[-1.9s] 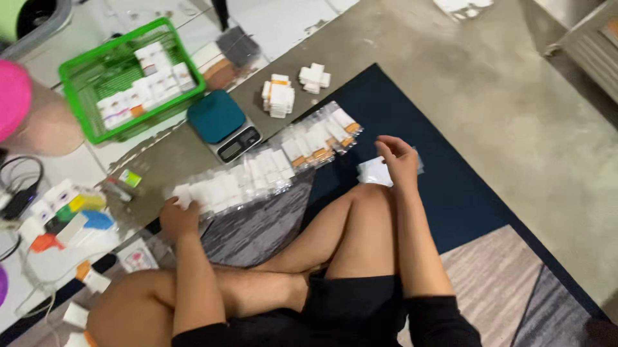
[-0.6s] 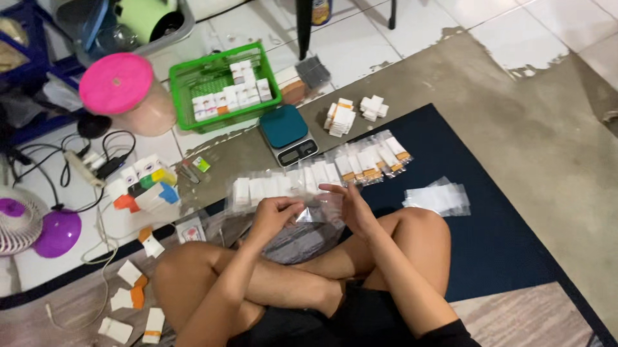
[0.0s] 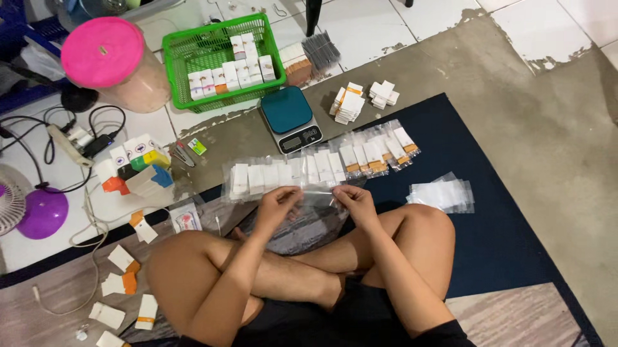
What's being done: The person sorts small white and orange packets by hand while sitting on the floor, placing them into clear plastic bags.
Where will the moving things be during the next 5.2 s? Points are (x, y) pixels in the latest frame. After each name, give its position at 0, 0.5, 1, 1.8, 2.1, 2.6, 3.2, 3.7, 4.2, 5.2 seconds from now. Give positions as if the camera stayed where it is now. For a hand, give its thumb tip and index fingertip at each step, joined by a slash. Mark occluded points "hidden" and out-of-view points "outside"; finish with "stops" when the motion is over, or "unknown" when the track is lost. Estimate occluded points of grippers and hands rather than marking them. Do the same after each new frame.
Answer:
clear plastic bag: (317, 202) (313, 196) (315, 187) (321, 177) (311, 174) (288, 211) (280, 216) (293, 219) (296, 229) (286, 217)
small white packet: hidden hidden (385, 82) (381, 89) (367, 99) (291, 197) (302, 188) (291, 193) (298, 197) (286, 205)
left hand: (301, 195)/(299, 190) (290, 185)/(294, 188) (299, 183)/(299, 184) (318, 181)/(317, 181) (308, 176)/(307, 176) (291, 204)/(285, 205) (285, 202)/(289, 201) (296, 203)/(296, 196) (303, 208)/(304, 197) (294, 196)/(295, 190)
right hand: (335, 190)/(332, 190) (327, 196)/(328, 189) (393, 125)/(394, 118) (386, 97)/(390, 94) (367, 114)/(372, 109) (301, 198)/(304, 190) (309, 189)/(312, 186) (311, 181)/(316, 166) (318, 181)/(317, 173) (307, 192)/(302, 180)

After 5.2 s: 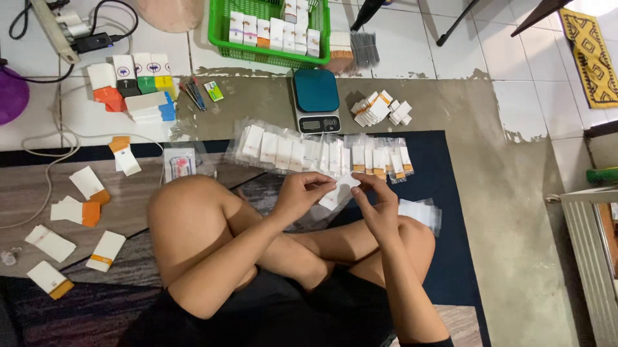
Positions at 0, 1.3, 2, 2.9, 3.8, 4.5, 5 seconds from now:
clear plastic bag: (326, 204) (345, 206) (321, 176) (303, 160) (297, 159) stops
small white packet: (337, 194) (349, 204) (320, 180) (303, 160) (297, 159) stops
clear plastic bag: hidden hidden hidden hidden (429, 221) (423, 205) (335, 204)
left hand: (336, 186)/(335, 181) (343, 204)/(342, 200) (320, 180)/(315, 176) (266, 142)/(258, 135) (277, 154)/(275, 146) (314, 168)/(314, 156) (339, 197)/(337, 193)
right hand: (353, 187)/(354, 174) (356, 201)/(359, 199) (326, 173)/(327, 173) (316, 149)/(320, 137) (426, 225)/(431, 226) (440, 207)/(438, 210) (361, 192)/(349, 193)

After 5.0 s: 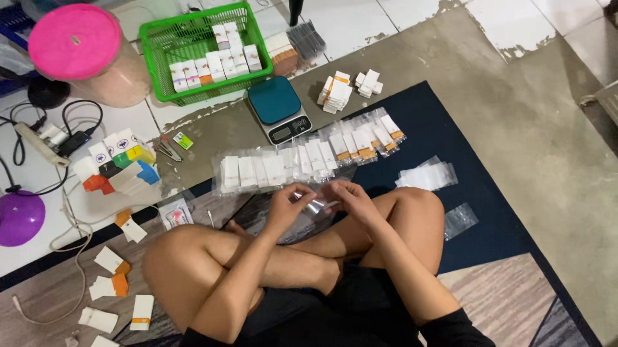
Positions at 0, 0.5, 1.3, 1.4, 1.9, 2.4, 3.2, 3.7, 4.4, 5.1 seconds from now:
clear plastic bag: (313, 203) (333, 194) (319, 195) (319, 195) (329, 190) (334, 196) (318, 185) (313, 182) (302, 176) (302, 172)
clear plastic bag: (459, 221) (459, 221) (463, 213) (463, 201) (444, 177) hidden hidden hidden hidden hidden
small white packet: hidden hidden hidden hidden hidden hidden hidden hidden (368, 81) (401, 105)
left hand: (316, 194)/(313, 191) (316, 202)/(316, 198) (309, 197)/(308, 195) (308, 197)/(306, 194) (313, 193)/(312, 199) (319, 196)/(319, 195) (298, 179)/(302, 178) (291, 176)/(292, 179) (300, 183)/(302, 183) (297, 177)/(299, 181)
right hand: (331, 183)/(322, 188) (346, 183)/(346, 183) (448, 218)/(449, 221) (456, 204)/(459, 205) (442, 183)/(442, 179) (343, 196)/(346, 197) (332, 182)/(332, 184) (338, 173)/(340, 159) (376, 82)/(363, 79) (405, 103)/(406, 102)

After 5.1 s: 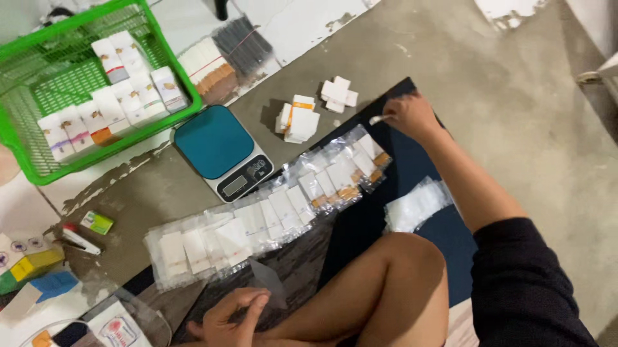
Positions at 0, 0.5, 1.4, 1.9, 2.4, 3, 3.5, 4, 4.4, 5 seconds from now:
clear plastic bag: (267, 283) (273, 280) (264, 298) outside outside outside outside (274, 335) (229, 255) (169, 241)
small white packet: (380, 120) (411, 146) (350, 237) outside outside outside outside (275, 339) (229, 256) (168, 238)
left hand: (262, 295)/(266, 300) (267, 288)/(272, 293) (272, 309)/(269, 310) outside outside outside/(255, 343) outside/(243, 344) (269, 330)/(271, 317) (222, 265)/(219, 260) (196, 245)/(182, 238)
right hand: (385, 117)/(387, 115) (413, 152)/(416, 144) (364, 233)/(360, 224) outside outside (291, 338)/(288, 334) outside/(249, 336) (280, 296)/(278, 290) (307, 247)/(299, 244) (310, 252)/(303, 244)

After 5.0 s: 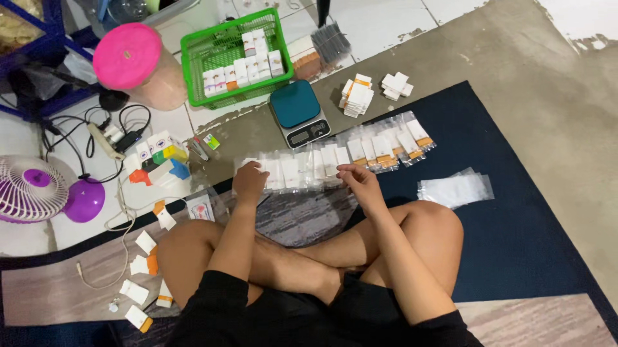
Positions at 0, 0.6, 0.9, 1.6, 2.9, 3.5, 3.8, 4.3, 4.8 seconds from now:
clear plastic bag: hidden hidden (465, 188) (465, 191) (326, 199) (315, 176) (313, 170) (305, 159) (303, 159)
small white packet: hidden hidden hidden hidden hidden hidden (379, 72) (395, 79) (395, 81)
left hand: (267, 173)/(260, 167) (276, 169)/(271, 160) (284, 173)/(282, 168) (287, 172)/(285, 169) (304, 198)/(305, 199) (299, 172)/(303, 173) (296, 156)/(300, 157) (290, 161)/(295, 161) (288, 157)/(293, 157)
right hand: (341, 172)/(337, 168) (444, 201)/(447, 190) (449, 197)/(448, 194) (450, 196)/(452, 196) (340, 207)/(348, 182) (328, 176)/(326, 177) (324, 171)/(323, 168) (402, 85)/(402, 79) (401, 88)/(403, 87)

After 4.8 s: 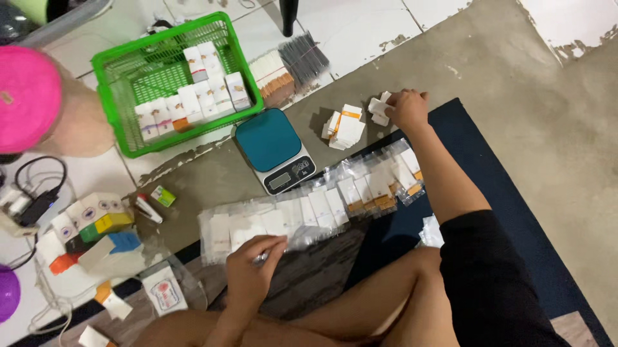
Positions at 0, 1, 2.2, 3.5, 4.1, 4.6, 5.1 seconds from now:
clear plastic bag: (301, 239) outside outside outside (224, 236) (219, 232) (216, 237)
small white packet: (384, 104) outside outside outside (225, 242) (219, 232) (219, 236)
clear plastic bag: hidden hidden hidden hidden hidden (446, 219) (457, 211)
left hand: (285, 245)/(289, 240) (278, 321)/(278, 316) (281, 291)/(282, 276) (259, 280)/(264, 266) (224, 219)/(225, 215) (224, 230)/(212, 224) (224, 232)/(203, 224)
right hand: (389, 108)/(390, 107) (288, 330)/(288, 334) (292, 293)/(289, 292) (265, 290)/(271, 289) (389, 232)/(388, 221) (440, 214)/(453, 204) (457, 205)/(459, 206)

